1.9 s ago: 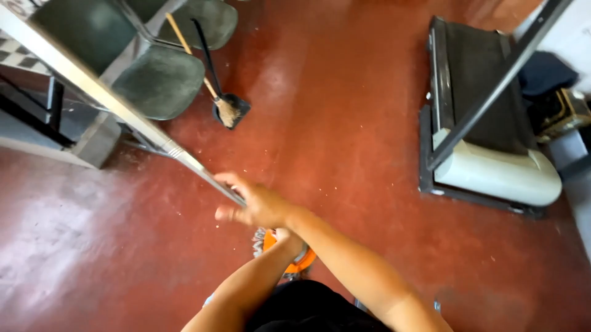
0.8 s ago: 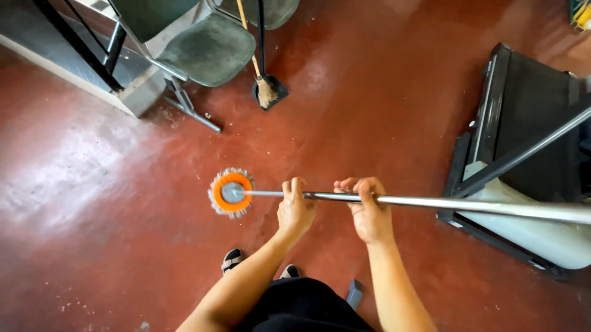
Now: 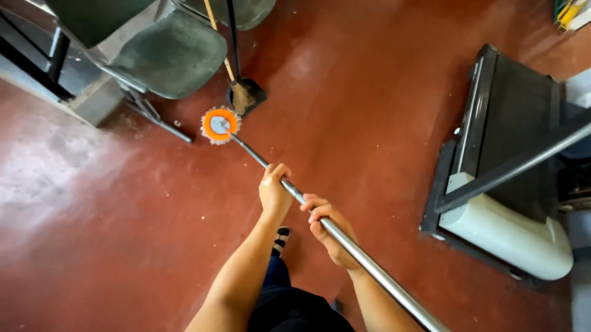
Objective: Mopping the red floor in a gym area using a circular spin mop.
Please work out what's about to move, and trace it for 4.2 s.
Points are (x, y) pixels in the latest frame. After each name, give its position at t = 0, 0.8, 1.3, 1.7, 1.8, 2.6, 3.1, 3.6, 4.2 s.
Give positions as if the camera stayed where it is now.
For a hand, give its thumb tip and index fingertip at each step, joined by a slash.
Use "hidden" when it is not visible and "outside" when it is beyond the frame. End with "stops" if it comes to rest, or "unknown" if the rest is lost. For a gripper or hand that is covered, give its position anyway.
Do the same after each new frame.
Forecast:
spin mop with orange round head and metal handle: (265, 164) (321, 161) (324, 229) (280, 234) (275, 230) (310, 274) (327, 249) (320, 168) (364, 262)
left hand: (288, 183)/(292, 176) (374, 184)/(376, 168) (365, 226)/(365, 221) (305, 229)/(293, 207) (305, 228)/(292, 206) (353, 252)/(354, 250) (361, 243)/(359, 242) (351, 173)/(342, 177) (413, 238)/(406, 254)
right hand: (315, 223)/(313, 222) (387, 203)/(375, 184) outside/(505, 327) (409, 326)/(402, 321) (381, 308)/(376, 305) outside outside (405, 246)/(397, 242) outside

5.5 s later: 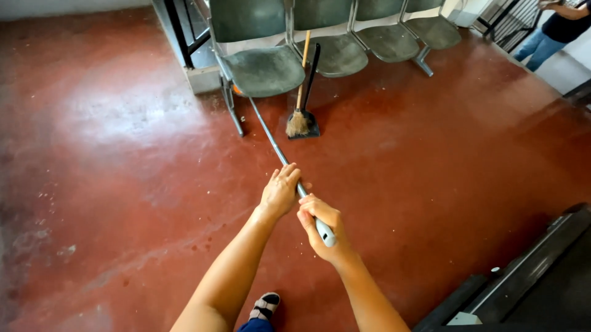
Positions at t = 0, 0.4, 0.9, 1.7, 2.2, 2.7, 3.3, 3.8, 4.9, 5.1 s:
spin mop with orange round head and metal handle: (280, 155) (287, 153) (414, 224) (322, 205) (260, 153) (315, 197) (474, 310) (396, 236) outside outside
left hand: (300, 190)/(299, 182) (316, 182)/(307, 182) (439, 230)/(428, 247) (349, 217)/(337, 230) (293, 174)/(285, 182) (353, 208)/(345, 223) (503, 312)/(482, 327) (405, 258)/(401, 257) outside outside/(575, 317)
right hand: (300, 211)/(301, 217) (317, 217)/(320, 226) outside (386, 311)/(388, 319) (299, 224)/(305, 231) (407, 291)/(409, 302) outside outside outside outside

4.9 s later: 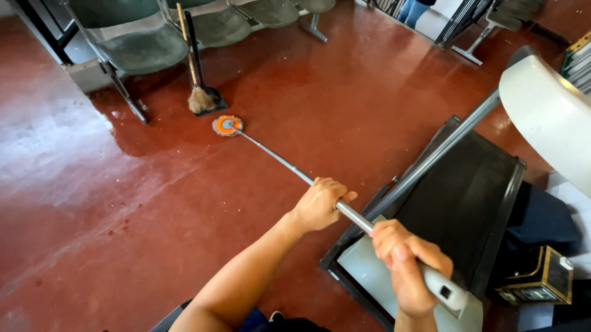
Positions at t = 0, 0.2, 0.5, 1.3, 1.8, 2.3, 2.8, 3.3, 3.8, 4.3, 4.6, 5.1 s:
spin mop with orange round head and metal handle: (295, 170) (300, 158) (267, 128) (168, 75) (118, 56) (73, 67) (50, 66) outside (0, 65) outside stops
left hand: (350, 197)/(335, 205) (349, 190)/(334, 195) (313, 155)/(299, 166) (233, 103)/(226, 115) (186, 79)/(182, 93) (132, 90)/(127, 103) (120, 96)/(117, 109) (77, 78)/(73, 90) (77, 101)/(73, 103) (77, 91)/(73, 98) (75, 84)/(72, 98) (78, 90)/(75, 102)
right hand: (398, 253)/(407, 274) (375, 236)/(378, 256) (328, 204)/(330, 206) (232, 110)/(240, 126) (172, 70)/(185, 91) (86, 96)/(99, 108) (51, 95)/(67, 106) outside outside outside (32, 106)/(32, 106) outside

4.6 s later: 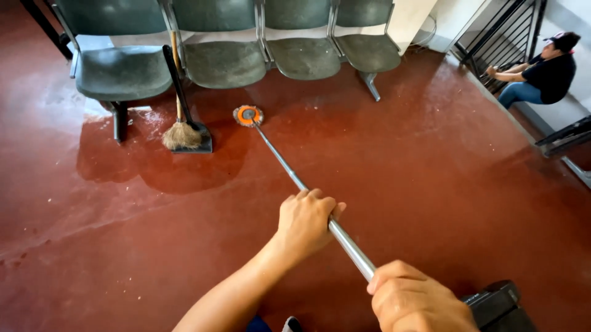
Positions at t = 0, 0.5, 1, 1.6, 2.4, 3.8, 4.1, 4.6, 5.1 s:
spin mop with orange round head and metal handle: (294, 176) (272, 151) (280, 153) (305, 166) (299, 149) (322, 126) (309, 121) (323, 177) (310, 140)
left hand: (337, 204)/(323, 215) (299, 179)/(289, 188) (306, 181)/(297, 186) (330, 195)/(319, 205) (325, 179)/(318, 184) (341, 157)/(333, 159) (323, 148)/(320, 153) (344, 199)/(341, 209) (325, 168)/(320, 172)
right hand: (371, 300)/(378, 306) (294, 240)/(300, 245) (297, 240)/(307, 244) (335, 278)/(355, 290) (342, 238)/(350, 243) (364, 199)/(373, 203) (338, 204)/(350, 211) outside (327, 243)/(346, 256)

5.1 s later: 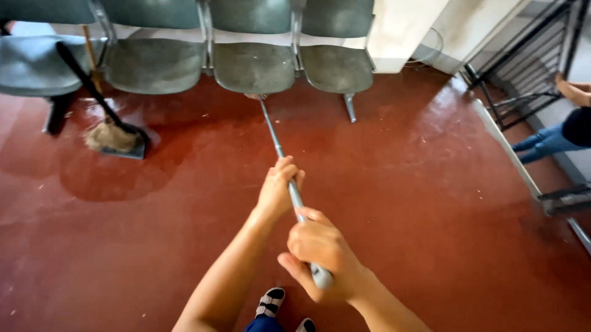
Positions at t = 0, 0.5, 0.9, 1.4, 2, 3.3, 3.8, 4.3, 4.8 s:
spin mop with orange round head and metal handle: (279, 149) (261, 134) (303, 154) (294, 146) (286, 161) (239, 145) (241, 169) (185, 141) (200, 126)
left hand: (299, 176)/(295, 180) (289, 165)/(278, 165) (333, 180)/(319, 190) (316, 175)/(308, 181) (318, 214)/(306, 197) (275, 184)/(262, 195) (307, 212)/(286, 231) (244, 174)/(232, 192) (234, 159)/(227, 168)
right hand: (285, 259)/(304, 273) (280, 219)/(291, 222) (343, 273)/(371, 279) (319, 249)/(334, 261) (314, 238)/(317, 248) (240, 236)/(255, 245) (259, 311)/(290, 324) (187, 245)/(199, 252) (191, 204)/(199, 206)

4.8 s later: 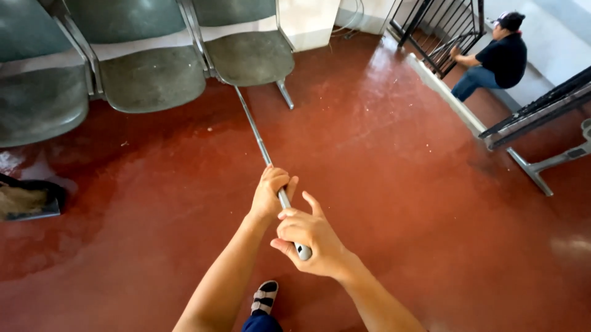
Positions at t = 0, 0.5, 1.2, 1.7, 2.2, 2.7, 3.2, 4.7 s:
spin mop with orange round head and metal handle: (264, 152) (297, 210) (285, 169) (296, 139) (346, 169) (314, 145) (328, 121) (295, 115)
left hand: (294, 183)/(288, 193) (353, 234)/(340, 257) (318, 195)/(312, 207) (331, 173)/(321, 182) (390, 214)/(369, 228) (340, 174)/(331, 185) (368, 152)/(359, 166) (326, 146)/(316, 159)
right hand: (274, 246)/(285, 249) outside (315, 264)/(327, 269) (330, 212)/(340, 217) (399, 298)/(429, 306) (351, 221)/(368, 223) (391, 184)/(400, 193) (325, 180)/(333, 188)

